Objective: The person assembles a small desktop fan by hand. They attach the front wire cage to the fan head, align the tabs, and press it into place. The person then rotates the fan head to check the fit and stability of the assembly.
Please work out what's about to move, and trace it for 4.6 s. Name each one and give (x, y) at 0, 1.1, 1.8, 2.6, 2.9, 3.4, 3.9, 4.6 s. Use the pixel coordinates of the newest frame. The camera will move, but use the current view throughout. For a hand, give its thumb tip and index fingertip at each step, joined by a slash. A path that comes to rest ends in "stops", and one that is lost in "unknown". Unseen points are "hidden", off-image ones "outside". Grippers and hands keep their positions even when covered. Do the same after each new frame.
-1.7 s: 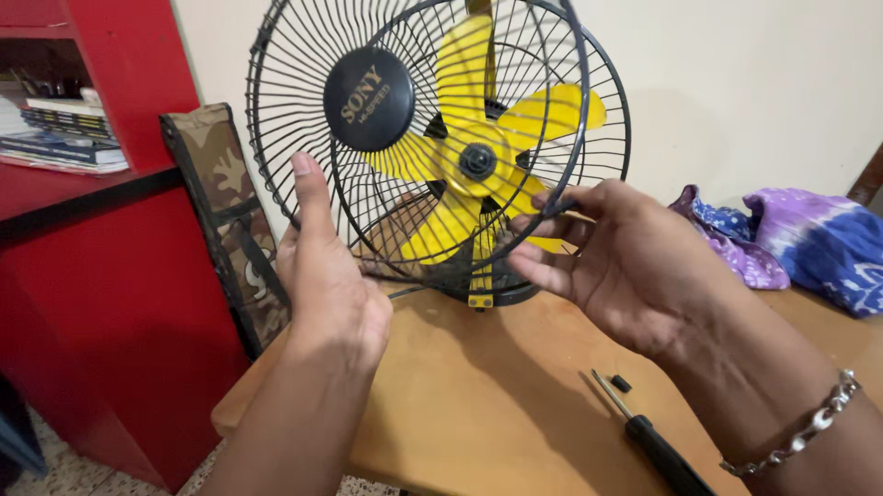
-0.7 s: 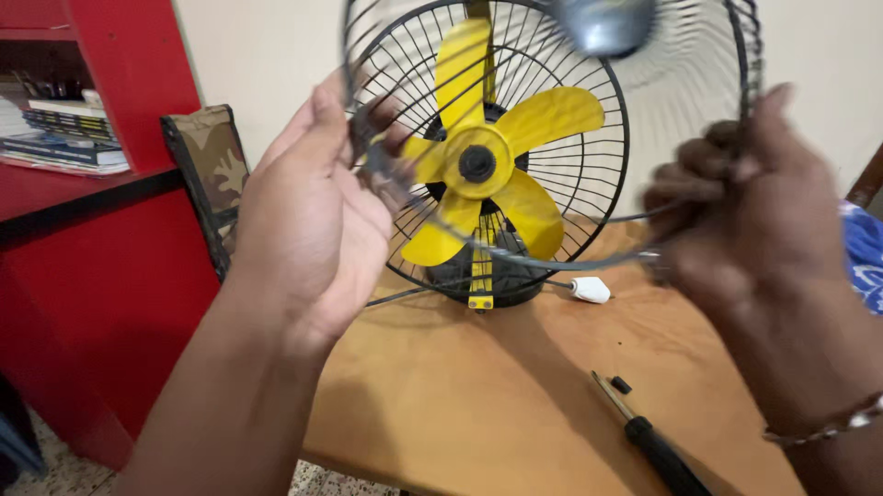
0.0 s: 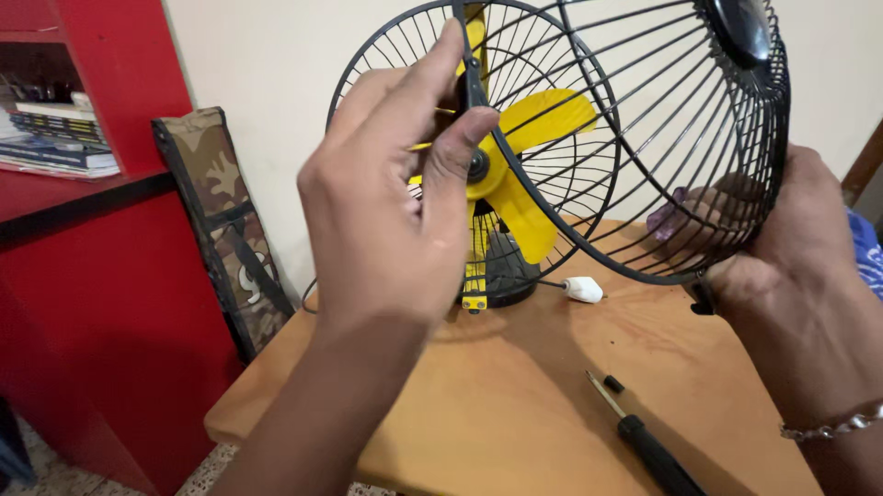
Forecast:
black wire front fan cage: (655, 96) (590, 151) (562, 234) (517, 170) (505, 179) (521, 179) (501, 166) (471, 178)
left hand: (474, 118)/(450, 30) (359, 138)/(409, 125) outside/(361, 13) (345, 71)/(370, 120) (322, 54)/(353, 98) (331, 58)/(362, 103) (370, 39)/(351, 61) (334, 55)/(321, 70)
right hand: (761, 161)/(725, 154) (793, 137)/(754, 206) (721, 158)/(639, 203) (726, 115)/(691, 158) outside outside outside/(626, 33) (646, 27)/(611, 53)

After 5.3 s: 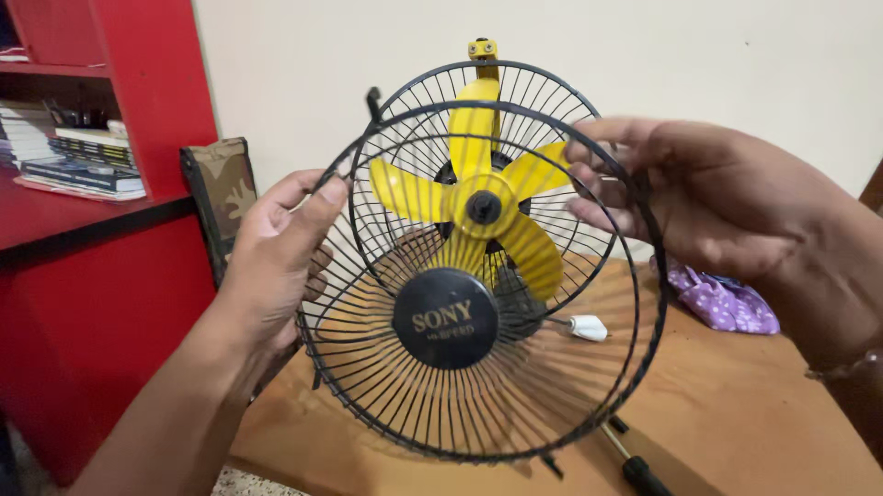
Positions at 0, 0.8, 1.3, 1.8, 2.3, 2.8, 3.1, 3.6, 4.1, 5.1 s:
black wire front fan cage: (469, 289) (454, 264) (467, 299) (474, 156) (499, 191) (493, 196) (496, 199) (494, 198) (497, 190) (491, 190)
left hand: (333, 185)/(348, 188) (378, 225)/(326, 213) (413, 263)/(354, 238) (306, 78)/(324, 111) (395, 124)/(369, 127) (359, 137)/(351, 132) (353, 144)/(370, 144) (350, 135)/(360, 136) (354, 115)/(364, 118) (347, 217)/(354, 201)
right hand: (628, 138)/(584, 161) (608, 131)/(599, 176) (618, 178)/(604, 224) (670, 66)/(624, 106) (636, 140)/(627, 152) (619, 144)/(623, 148) (633, 160)/(619, 158) (638, 146)/(638, 153) (638, 142)/(633, 155) (632, 159)/(626, 159)

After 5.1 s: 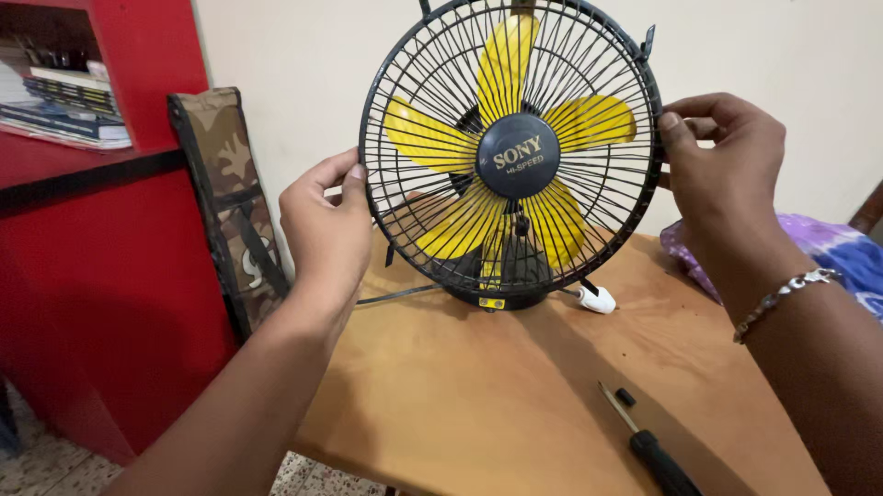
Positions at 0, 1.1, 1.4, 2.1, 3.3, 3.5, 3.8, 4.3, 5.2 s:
black wire front fan cage: (513, 146) (514, 158) (510, 164) (509, 157) (499, 158) (510, 160) stops
desk fan with yellow blades: (506, 156) (504, 169) (509, 179) (515, 180) (543, 178) (547, 180) (543, 178) (542, 179) (555, 174)
left hand: (359, 168)/(367, 152) (418, 266)/(394, 274) (417, 277)/(429, 268) (421, 283)/(419, 278) (425, 282)/(419, 280) stops
right hand: (668, 118)/(660, 119) (672, 122)/(667, 134) (672, 123)/(666, 133) (656, 225)/(647, 218) (630, 250)/(626, 252) (633, 249)/(629, 253) (632, 251)/(630, 253) (634, 250)/(629, 253) (634, 175)/(629, 159)

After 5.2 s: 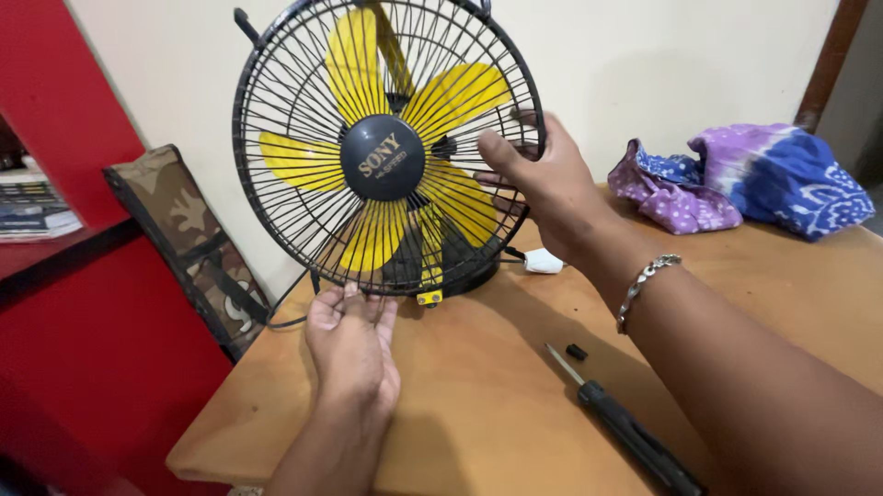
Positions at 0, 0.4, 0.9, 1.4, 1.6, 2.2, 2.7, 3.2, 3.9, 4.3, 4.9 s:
black wire front fan cage: (385, 147) (385, 138) (381, 148) (392, 151) (390, 152) (392, 156) (391, 151) (389, 152) (390, 158) (388, 165) (388, 153)
left hand: (357, 285)/(348, 285) (307, 276)/(274, 278) (270, 80)/(269, 98) (296, 87)/outside (298, 94)/(251, 9) (287, 89)/(239, 65) (295, 106)/(247, 45) (290, 96)/(245, 60) outside/(314, 85) (292, 4)/(306, 66) outside
right hand: (495, 134)/(511, 114) (488, 121)/(505, 118) (486, 138)/(503, 124) (485, 144)/(504, 129) (489, 145)/(509, 131) (487, 144)/(508, 128) (483, 139)/(507, 129) (486, 134)/(508, 130) (482, 145)/(508, 128) (481, 149)/(509, 129) (488, 146)/(511, 129)

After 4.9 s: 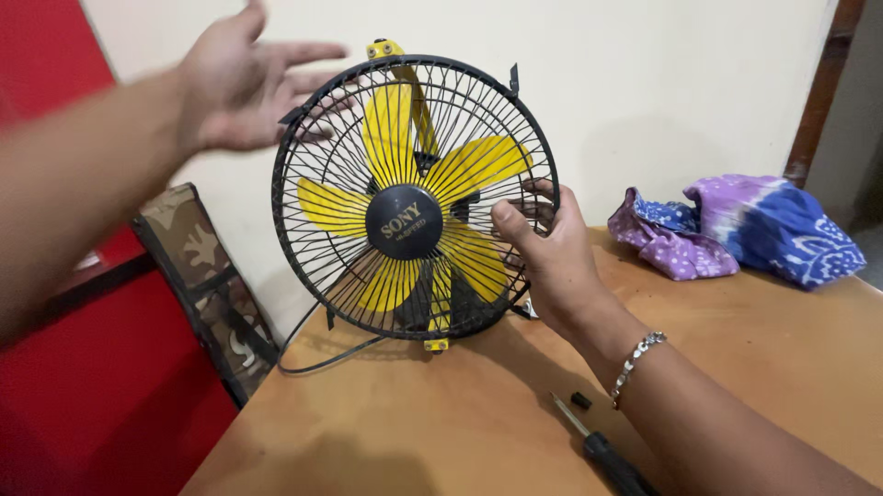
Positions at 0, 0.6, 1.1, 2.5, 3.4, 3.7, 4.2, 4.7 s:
black wire front fan cage: (411, 208) (411, 202) (409, 200) (366, 205) (389, 205) (389, 205) (377, 202) (392, 209)
desk fan with yellow blades: (419, 215) (415, 213) (416, 210) (413, 232) (429, 223) (428, 220) (419, 218) (431, 225)
left hand: outside/(358, 59) (277, 139)/(296, 147) (282, 134)/(295, 134) (328, 163)/(292, 114) (255, 99)/(295, 141) (298, 63)/(317, 127) (320, 53)/(327, 96) (294, 138)/(246, 113)
right hand: (504, 209)/(522, 191) (511, 198)/(523, 181) (501, 194)/(528, 149) (406, 289)/(477, 165) (425, 287)/(516, 163) (425, 291)/(512, 165) (417, 296)/(499, 163) (416, 290)/(503, 157)

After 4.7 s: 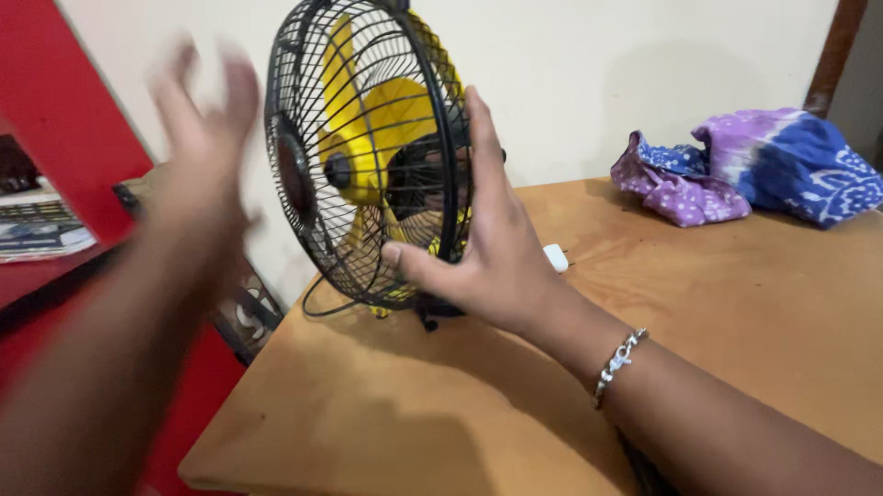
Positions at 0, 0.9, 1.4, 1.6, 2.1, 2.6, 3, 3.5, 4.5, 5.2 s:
black wire front fan cage: (352, 158) (352, 155) (345, 159) (340, 159) (294, 177) (271, 183) (251, 217) (186, 196) (220, 188) (228, 182)
left hand: (229, 80)/(185, 59) (391, 216)/(309, 148) (429, 238)/(291, 106) (417, 242)/(288, 103) (344, 223)/(239, 122) (292, 230)/(166, 141) (269, 250)/(184, 190) (183, 289)/(99, 205) (243, 250)/(138, 178) (191, 150)/(131, 102)
right hand: (389, 250)/(479, 88) (454, 182)/(463, 97) (443, 196)/(451, 117) (439, 197)/(449, 112) (439, 198)/(451, 112) (444, 195)/(455, 108) (446, 194)/(460, 110) (450, 197)/(464, 115) (451, 202)/(465, 117) (449, 206)/(462, 118)

